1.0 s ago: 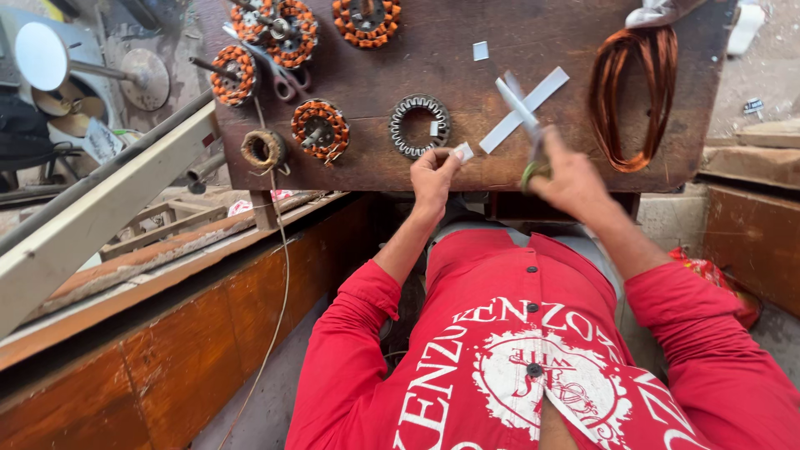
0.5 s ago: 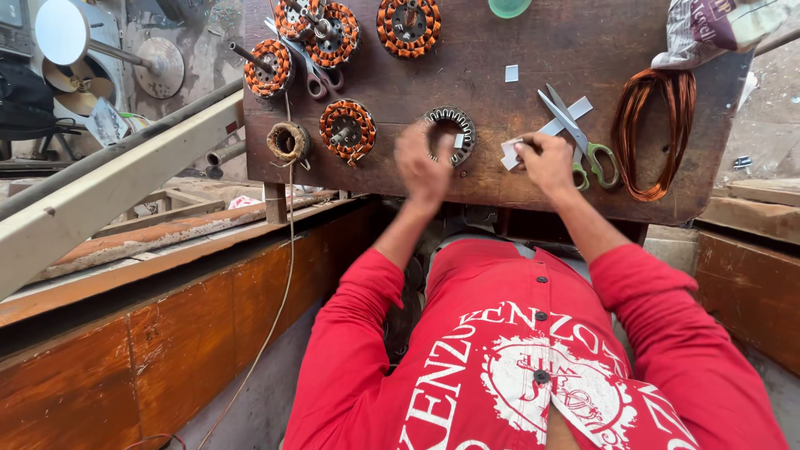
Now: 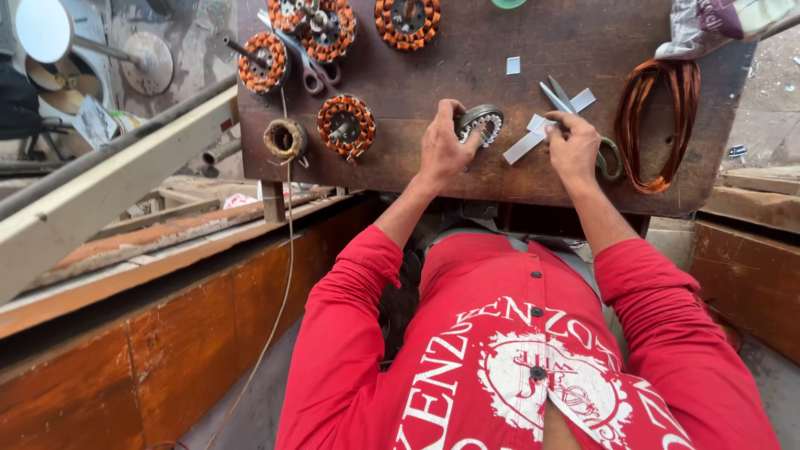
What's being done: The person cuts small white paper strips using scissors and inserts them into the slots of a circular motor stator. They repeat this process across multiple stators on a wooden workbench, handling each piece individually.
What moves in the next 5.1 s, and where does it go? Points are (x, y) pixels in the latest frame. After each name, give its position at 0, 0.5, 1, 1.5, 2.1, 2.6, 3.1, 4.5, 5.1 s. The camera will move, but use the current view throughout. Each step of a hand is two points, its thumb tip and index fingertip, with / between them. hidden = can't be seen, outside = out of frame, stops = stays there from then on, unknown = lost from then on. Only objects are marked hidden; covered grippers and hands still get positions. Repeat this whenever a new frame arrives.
bare stator ring with white slot liners: (478, 126) (474, 127) (477, 130) (477, 131) (480, 132) (474, 132) (478, 136) (439, 146) (463, 133)
small white paper piece: (548, 126) (498, 148) (487, 147) (489, 145) hidden hidden hidden hidden hidden
small white paper piece: (536, 124) (536, 124) (536, 124) (536, 124) (533, 130) (484, 151) (487, 154) (476, 144) (477, 155)
left hand: (475, 127)/(458, 110) (472, 106)/(468, 104) (471, 116)/(468, 112) (472, 119)/(469, 113) (471, 122)/(472, 116) (456, 119)/(461, 116) (458, 123)/(463, 118) (413, 135)/(417, 136) (437, 117)/(443, 120)
right hand: (548, 123)/(549, 112) (503, 156)/(506, 148) (487, 150)/(491, 145) (499, 145)/(501, 135) (530, 133)/(530, 124) (487, 162)/(490, 155) (490, 158)/(491, 146) (481, 138)/(483, 130) (482, 165)/(485, 159)

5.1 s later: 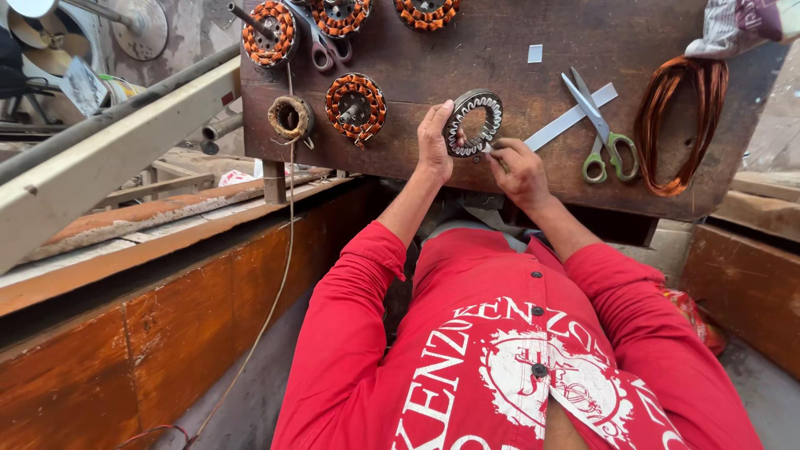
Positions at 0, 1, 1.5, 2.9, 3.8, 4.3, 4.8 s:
bare stator ring with white slot liners: (472, 124) (484, 134) (506, 132) (509, 115) (508, 124) (507, 119) (499, 119)
green-handled scissors: (601, 130) (601, 130) (601, 130) (601, 130) (610, 76) (643, 78) (643, 78)
long white paper strip: (570, 117) (570, 117) (570, 117) (570, 117) (598, 58) (640, 61) (640, 61)
left hand: (448, 105)/(454, 109) (471, 127)/(476, 134) (503, 119)/(507, 116) (509, 105)/(496, 79) (514, 127)/(506, 134) (512, 120)/(505, 128) (504, 117)/(500, 129)
right hand: (491, 159)/(494, 153) (515, 157)/(541, 127) (528, 154)/(540, 134) (528, 122)/(538, 89) (600, 65)/(616, 55) (592, 55)/(655, 21) (573, 198)/(627, 196)

